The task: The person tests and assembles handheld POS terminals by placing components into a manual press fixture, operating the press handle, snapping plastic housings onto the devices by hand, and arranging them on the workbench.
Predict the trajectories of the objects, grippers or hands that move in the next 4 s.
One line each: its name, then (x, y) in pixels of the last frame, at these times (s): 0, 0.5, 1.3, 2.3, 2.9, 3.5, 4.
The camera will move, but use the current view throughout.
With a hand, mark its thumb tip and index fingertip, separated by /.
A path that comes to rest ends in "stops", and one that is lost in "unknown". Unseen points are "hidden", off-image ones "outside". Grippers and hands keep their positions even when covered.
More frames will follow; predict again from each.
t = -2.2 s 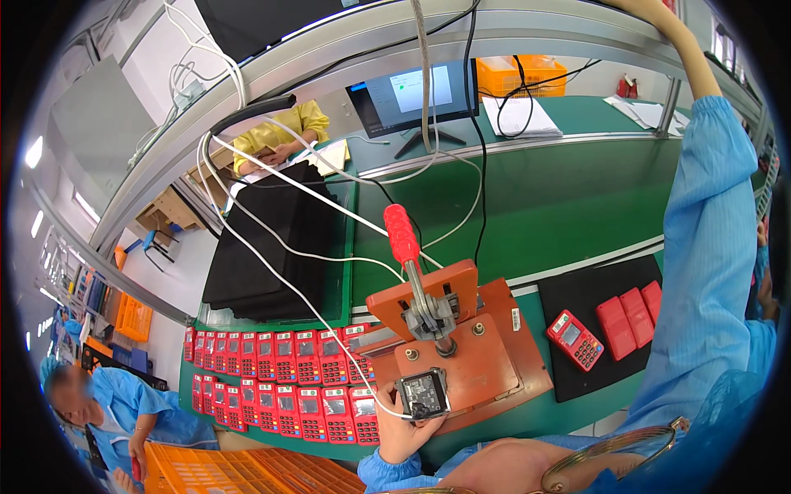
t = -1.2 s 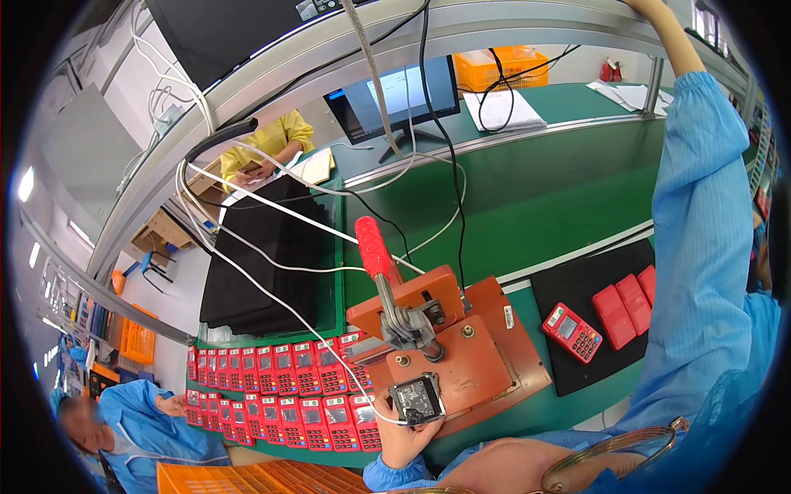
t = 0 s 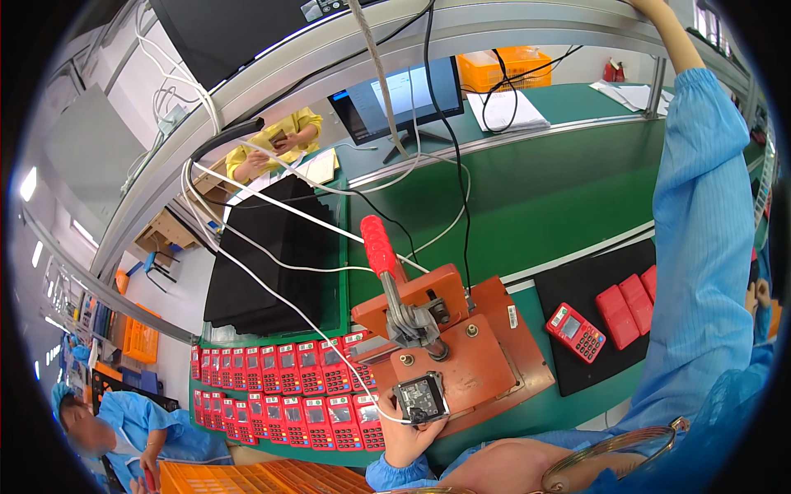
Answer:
left hand: (448, 416)/(418, 391) (448, 416)/(413, 390) (447, 415)/(420, 393) (445, 417)/(412, 395) (441, 419)/(408, 396) (444, 420)/(407, 393) (422, 417)/(397, 380)

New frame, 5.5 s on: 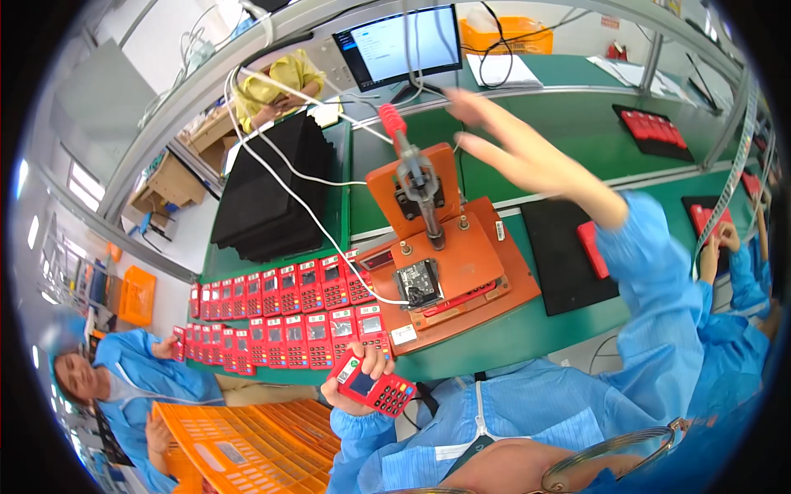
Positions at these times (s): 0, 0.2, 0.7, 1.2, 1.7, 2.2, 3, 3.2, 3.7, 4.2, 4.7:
red press lever handle: (392, 121) (375, 125) (422, 263) (419, 226) (390, 119) (390, 119) (390, 119) (371, 106) (426, 227) (422, 220) (401, 117)
red POS terminal: (373, 387) (362, 379) (425, 339) (547, 325) (607, 276) (488, 290) (456, 301) stops
red POS terminal: (460, 300) (460, 300) (460, 300) (460, 300) (460, 300) (398, 311) (352, 363) (378, 354) (523, 317) (577, 261) (578, 247)
left hand: (329, 380)/(359, 353) (310, 374)/(333, 341) (473, 394)/(431, 303) (454, 176)/(455, 144) (375, 337)/(364, 316) (368, 319)/(367, 294) (304, 361)/(322, 331) (319, 358)/(337, 321) (471, 362)/(404, 293) (480, 193)/(483, 144) (364, 323)/(358, 307)
right hand: (464, 153)/(451, 118) (369, 162)/(357, 134) (424, 364)/(409, 285) (532, 365)/(533, 312) (615, 291)/(598, 260) (499, 307)/(488, 277) (491, 192)/(475, 173) (360, 104)/(363, 83) (413, 348)/(395, 273) (566, 262)/(575, 236) (566, 270)/(583, 234)

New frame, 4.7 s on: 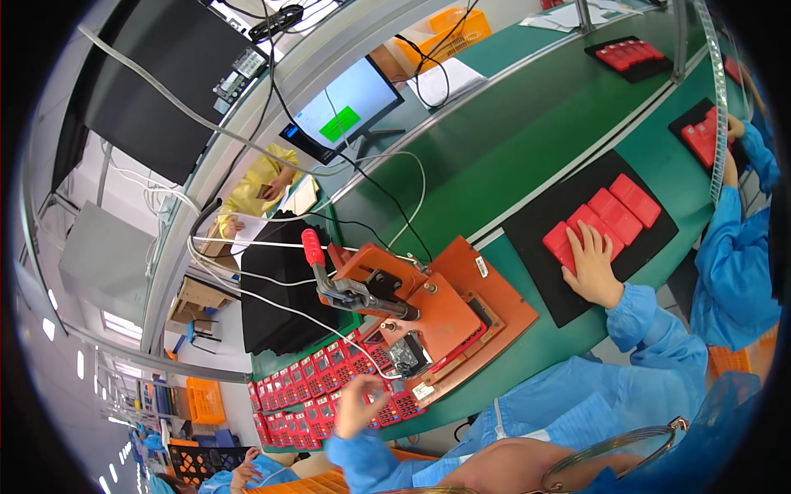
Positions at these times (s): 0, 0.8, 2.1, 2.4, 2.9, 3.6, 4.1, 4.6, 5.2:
red POS terminal: (460, 350) (490, 349) (610, 215) (610, 215) (610, 215) (610, 215) (610, 215) hidden hidden
red POS terminal: (567, 247) (634, 207) (634, 207) (634, 207) (634, 207) (634, 207) (634, 207) hidden hidden
red POS terminal: (398, 391) (398, 391) (398, 391) (398, 391) (398, 391) hidden hidden (397, 384) (465, 419)
black foam mat: (274, 290) (274, 290) (274, 281) (272, 285) (244, 397) (384, 451) (486, 309) (579, 224) (558, 242)
left hand: (387, 388)/(377, 376) (444, 423)/(433, 400) (285, 294)/(263, 300) (284, 297)/(263, 303) (276, 472)/(263, 463) outside (405, 429)/(371, 431) (412, 399)/(389, 390) (485, 421)/(472, 403)
right hand: (566, 270)/(570, 228) (510, 357)/(501, 341) (576, 256)/(577, 218) (576, 320)/(573, 284) (489, 444)/(452, 397) (471, 448)/(460, 401) (622, 328)/(620, 271) (646, 194)/(640, 178) (541, 393)/(507, 344)

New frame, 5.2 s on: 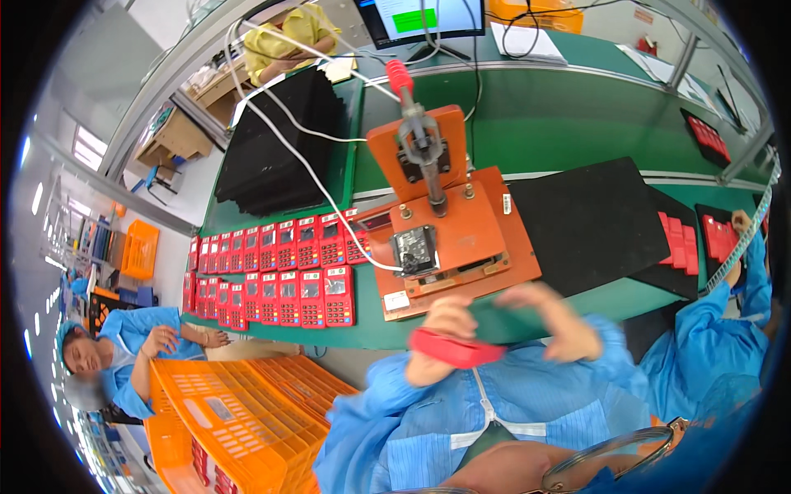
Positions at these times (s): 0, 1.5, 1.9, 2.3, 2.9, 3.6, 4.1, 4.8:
red press lever handle: (399, 78) (467, 217) (465, 239) (408, 70) (408, 70) (408, 70) (455, 235) (425, 126)
red POS terminal: (455, 348) hidden hidden (459, 270) (436, 279) (331, 335) (352, 337) (589, 302)
red POS terminal: (339, 296) (355, 320) (536, 276) (600, 248) (542, 249) (463, 269) hidden hidden
left hand: (472, 359)/(463, 334) (382, 340)/(361, 315) (509, 310)/(548, 204) (381, 72)/(370, 42) (419, 289)/(408, 253) (300, 334)/(310, 307) (331, 356)/(315, 301) (463, 111)/(444, 68)
right hand: (552, 347)/(524, 286) (441, 288)/(421, 245) (495, 310)/(481, 277) (603, 265)/(580, 241) (543, 279)/(536, 243) (482, 128)/(468, 103) (432, 325)/(419, 276) (582, 316)/(556, 288)

